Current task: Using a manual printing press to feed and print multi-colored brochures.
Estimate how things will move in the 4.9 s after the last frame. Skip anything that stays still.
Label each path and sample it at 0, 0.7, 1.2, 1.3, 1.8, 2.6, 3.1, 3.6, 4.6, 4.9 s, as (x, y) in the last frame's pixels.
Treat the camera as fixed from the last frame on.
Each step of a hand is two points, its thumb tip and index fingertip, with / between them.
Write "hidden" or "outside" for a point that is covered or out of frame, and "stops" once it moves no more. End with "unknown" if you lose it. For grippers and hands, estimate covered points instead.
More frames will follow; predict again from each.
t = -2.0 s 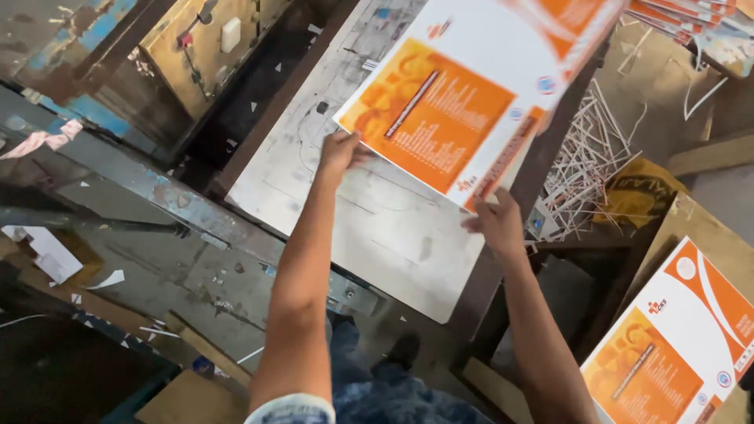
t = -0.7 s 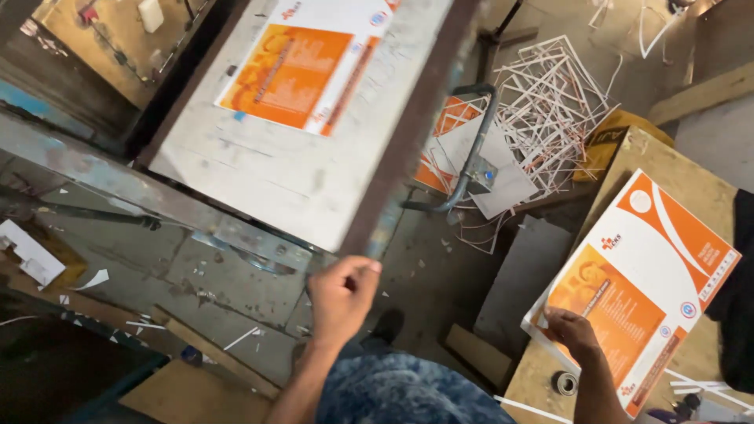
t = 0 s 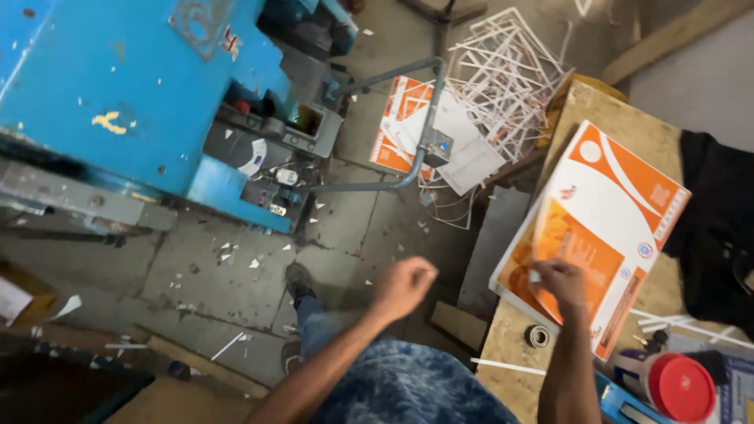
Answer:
orange and white printed sheet: (601, 236) (526, 234) outside outside (260, 37) (211, 23) stops
orange and white printed sheet: hidden (597, 241) (597, 241) (597, 241) (597, 241) (586, 236) (598, 227) (551, 252) outside (189, 8)
left hand: (435, 274)/(434, 269) (477, 241)/(480, 250) (219, 90)/(239, 91) (193, 95)/(207, 94) (191, 125)/(189, 137) (174, 222)/(178, 220) (481, 303)/(477, 280) (468, 291)/(478, 299) (164, 54)/(190, 57) (182, 103)/(182, 111)

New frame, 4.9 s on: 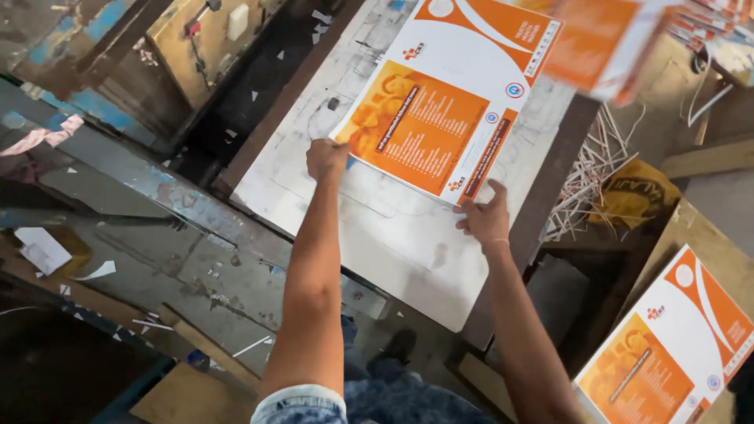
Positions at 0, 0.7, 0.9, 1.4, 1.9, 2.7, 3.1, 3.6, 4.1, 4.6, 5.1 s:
orange and white printed sheet: (672, 347) (672, 347) (665, 343) (674, 337) (641, 327) (709, 272) (555, 70) (436, 95) (429, 94) (429, 94) hidden
orange and white printed sheet: hidden hidden hidden hidden (677, 357) (677, 357) (677, 357) (677, 357) (677, 357) (701, 359) (723, 371)
left hand: (349, 141)/(342, 147) (262, 230)/(264, 234) (394, 299)/(394, 297) (573, 377)/(570, 364) (629, 350)/(627, 356) (613, 298)/(612, 304) (374, 130)/(387, 130) (338, 156)/(326, 158) (329, 167)/(327, 170) (586, 357)/(581, 356) (611, 391)/(604, 375)
right hand: (465, 202)/(485, 185) (579, 346)/(592, 368) (586, 357)/(587, 371) (628, 356)/(624, 360) (667, 419)/outside (622, 297)/(604, 298) (531, 218)/(523, 205) (461, 192)/(481, 178) (598, 296)/(608, 307) (598, 350)/(597, 353) (618, 355)/(613, 351)

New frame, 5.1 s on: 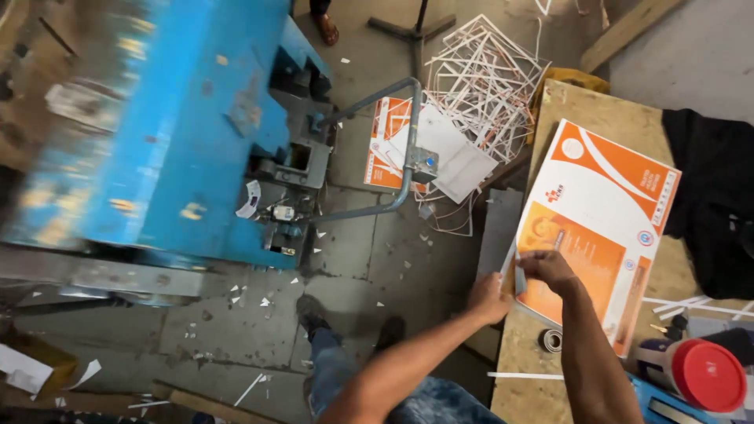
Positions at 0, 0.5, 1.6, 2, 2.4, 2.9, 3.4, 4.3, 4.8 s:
orange and white printed sheet: (595, 233) (610, 238) (224, 7) (215, 79) (188, 79) stops
orange and white printed sheet: hidden hidden (523, 223) (523, 223) (523, 223) (552, 233) (564, 229) (536, 244) (241, 2)
left hand: (515, 294)/(507, 282) (544, 255)/(550, 255) (164, 126)/(182, 132) (187, 164)/(180, 173) (76, 205)/(81, 212) (328, 261)/(329, 264) (436, 298)/(432, 298) (485, 280)/(490, 281) (248, 105)/(266, 100)
right hand: (523, 260)/(521, 258) (642, 343)/(649, 342) (294, 147)/(301, 135) (292, 159)/(306, 138) (485, 215)/(503, 228) (500, 261)/(500, 265) (492, 254)/(495, 259) unknown

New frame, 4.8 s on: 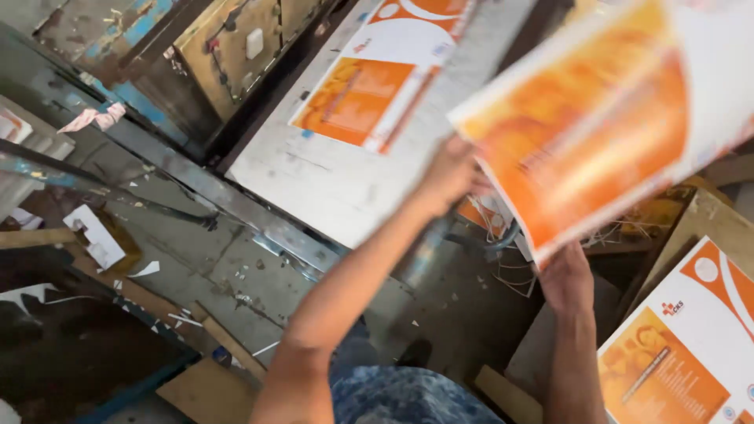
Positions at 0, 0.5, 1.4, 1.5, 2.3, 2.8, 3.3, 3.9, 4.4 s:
orange and white printed sheet: (624, 106) (400, 78) (417, 99) (417, 99) (417, 99) (417, 99) (417, 99) (417, 99) hidden
orange and white printed sheet: (683, 347) (683, 347) (689, 360) (680, 353) (662, 348) (647, 316) (615, 43) (426, 100) (412, 91)
left hand: (484, 148)/(492, 146) (348, 149)/(335, 155) (482, 289)/(479, 292) (510, 311)/(505, 312) (603, 417)/(593, 405) (589, 307)/(590, 320) (485, 54)/(493, 52) (339, 149)/(334, 152) (310, 134)/(306, 140)
right hand: (571, 244)/(561, 226) (452, 174)/(473, 161) (593, 364)/(597, 373) (596, 359)/(591, 363) (618, 368)/(611, 372) (615, 413)/(608, 402) (579, 168)/(576, 154) (454, 166)/(472, 153) (520, 175)/(516, 165)

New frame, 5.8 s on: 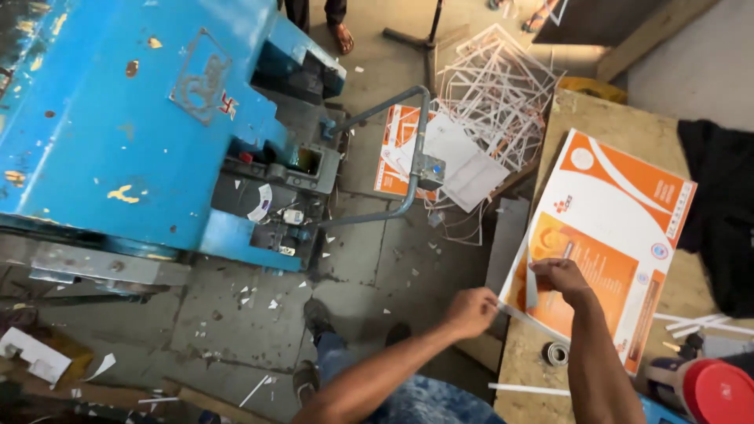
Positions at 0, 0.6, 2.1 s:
orange and white printed sheet: (601, 247) (575, 257) (253, 88)
left hand: (499, 308)/(495, 300) (510, 269)/(510, 275) (170, 176)/(172, 183)
right hand: (538, 266)/(534, 268) (597, 331)/(598, 336) (438, 168)/(442, 160)

